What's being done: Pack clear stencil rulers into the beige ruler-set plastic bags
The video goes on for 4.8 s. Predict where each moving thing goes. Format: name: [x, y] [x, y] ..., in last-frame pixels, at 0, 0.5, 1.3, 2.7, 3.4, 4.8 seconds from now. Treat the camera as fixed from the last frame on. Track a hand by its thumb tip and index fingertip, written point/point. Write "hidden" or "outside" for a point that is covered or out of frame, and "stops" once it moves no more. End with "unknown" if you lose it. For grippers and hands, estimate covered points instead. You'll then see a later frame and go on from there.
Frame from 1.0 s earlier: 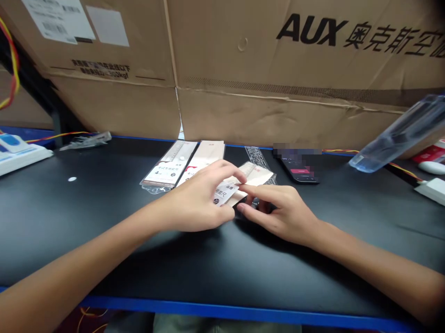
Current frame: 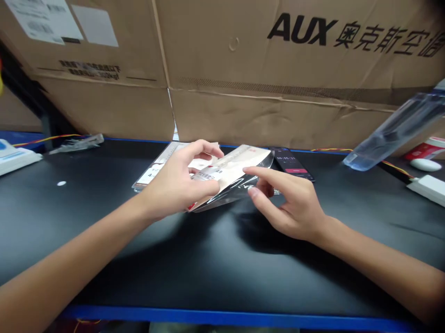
beige ruler-set plastic bag: [228, 176] [207, 191] [204, 197] [224, 217] [214, 198] [155, 168]
clear stencil ruler: [247, 161] [247, 161] hidden hidden hidden [251, 171]
left hand: [216, 185]/[223, 162] [224, 205]/[238, 187] [229, 192]/[235, 173] [251, 213]/[251, 185] [235, 197]/[235, 174] [165, 162]/[153, 155]
right hand: [254, 192]/[243, 175] [256, 184]/[248, 183] [248, 195]/[249, 187] [247, 210]/[246, 224] [247, 183]/[253, 204] [249, 194]/[244, 186]

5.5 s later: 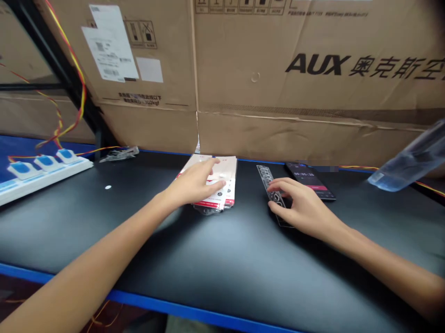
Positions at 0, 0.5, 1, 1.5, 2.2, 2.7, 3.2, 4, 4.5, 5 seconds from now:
beige ruler-set plastic bag: [218, 183] [225, 189] [224, 189] [219, 191] [219, 192] [213, 194] [214, 193] [217, 194] [213, 192] [219, 193]
clear stencil ruler: [273, 191] [265, 187] [263, 187] [271, 182] [264, 192] [263, 192] [262, 192] [265, 195] [267, 196] [272, 199]
left hand: [224, 183]/[220, 165] [236, 195]/[228, 185] [242, 195]/[249, 188] [238, 199]/[236, 182] [233, 192]/[227, 181] [229, 189]/[229, 183] [225, 189]/[228, 183] [227, 203]/[232, 196] [225, 197]/[233, 189] unknown
right hand: [273, 203]/[268, 195] [275, 200]/[270, 191] [274, 199]/[271, 186] [276, 188]/[280, 189] [278, 198]/[274, 205] [278, 199]/[272, 204] [277, 198]/[271, 203] [277, 201]/[273, 207] [276, 199]/[273, 205] [281, 196]/[277, 200]

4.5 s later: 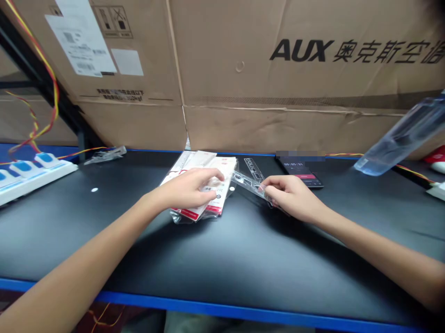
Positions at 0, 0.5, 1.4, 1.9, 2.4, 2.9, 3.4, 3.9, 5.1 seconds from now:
beige ruler-set plastic bag: [196, 187] [203, 188] [215, 190] [219, 195] [222, 198] [225, 199] [227, 201] [234, 205] [236, 204]
clear stencil ruler: [257, 188] [261, 191] [252, 195] [249, 198] [247, 198] [239, 209] [234, 213] hidden hidden
right hand: [265, 190]/[262, 196] [269, 187]/[266, 191] [258, 210]/[243, 190] [252, 210]/[235, 194] [254, 205]/[240, 183] [253, 215]/[237, 193] [250, 240]/[236, 223] [246, 231]/[238, 229] [243, 233]/[236, 228]

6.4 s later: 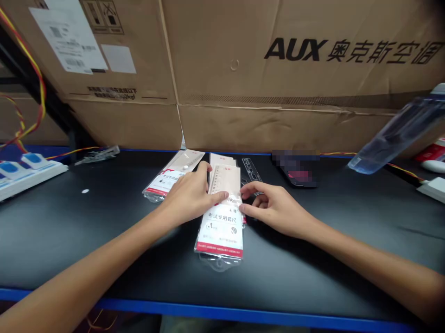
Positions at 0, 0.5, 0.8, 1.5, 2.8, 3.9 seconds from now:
beige ruler-set plastic bag: [222, 211] [227, 208] [226, 208] [232, 199] [233, 205] [228, 192]
left hand: [225, 194]/[214, 176] [231, 184]/[221, 164] [225, 185]/[224, 167] [240, 181]/[228, 157] [243, 198]/[248, 191] [238, 189]/[228, 181]
right hand: [242, 208]/[242, 199] [244, 194]/[247, 190] [242, 199]/[247, 185] [250, 194]/[238, 176] [247, 201]/[237, 179] [248, 195]/[240, 177]

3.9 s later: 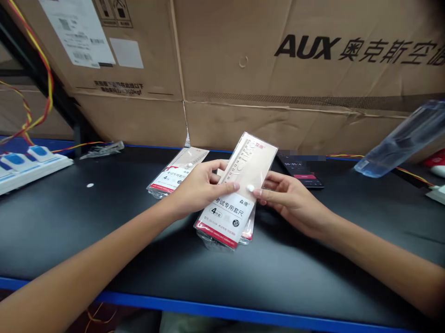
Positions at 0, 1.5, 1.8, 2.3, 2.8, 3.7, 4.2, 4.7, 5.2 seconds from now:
beige ruler-set plastic bag: [236, 191] [179, 172] [175, 172] stops
beige ruler-set plastic bag: [245, 224] [235, 198] [235, 200] [237, 202] [227, 203] [226, 206] [220, 206] stops
clear stencil ruler: [265, 172] [265, 172] [265, 172] [265, 172] [265, 172] [265, 172] [258, 192] [261, 189] [263, 187]
left hand: [247, 187]/[235, 179] [205, 165]/[199, 163] [236, 196]/[226, 184] [230, 199]/[232, 194] [228, 195]/[233, 192] [231, 199]/[245, 205] [246, 216]/[239, 207] [238, 215]/[237, 210] [236, 216]/[233, 209]
right hand: [256, 193]/[247, 176] [255, 204]/[245, 186] [253, 205]/[246, 186] [252, 206]/[252, 197] [255, 202]/[250, 196] [255, 204]/[248, 197] [256, 202]/[247, 188] [261, 193]/[261, 179] [264, 195]/[263, 180]

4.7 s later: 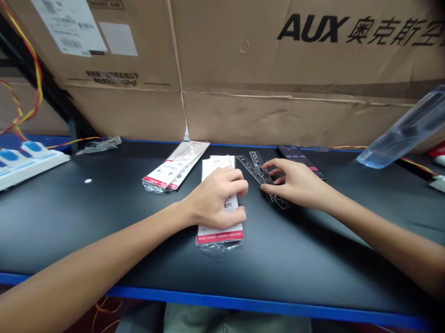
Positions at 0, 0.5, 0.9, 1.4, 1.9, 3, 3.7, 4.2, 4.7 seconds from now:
clear stencil ruler: [263, 181] [265, 180] [265, 181] [269, 182] [273, 178] [269, 197] [263, 200] [251, 193] [244, 189]
left hand: [240, 207]/[239, 203] [239, 208]/[235, 201] [239, 209]/[235, 200] [246, 209]/[234, 197] [245, 205]/[233, 195] [241, 193]/[233, 196] [248, 196]/[236, 200] [253, 202]/[240, 203] [254, 205]/[240, 205]
right hand: [263, 186]/[263, 171] [267, 187]/[265, 173] [272, 182]/[267, 181] [270, 178]/[263, 167] [266, 175]/[259, 174] [258, 190]/[247, 179] [254, 191]/[246, 180] [252, 191]/[245, 179] [251, 195]/[252, 189]

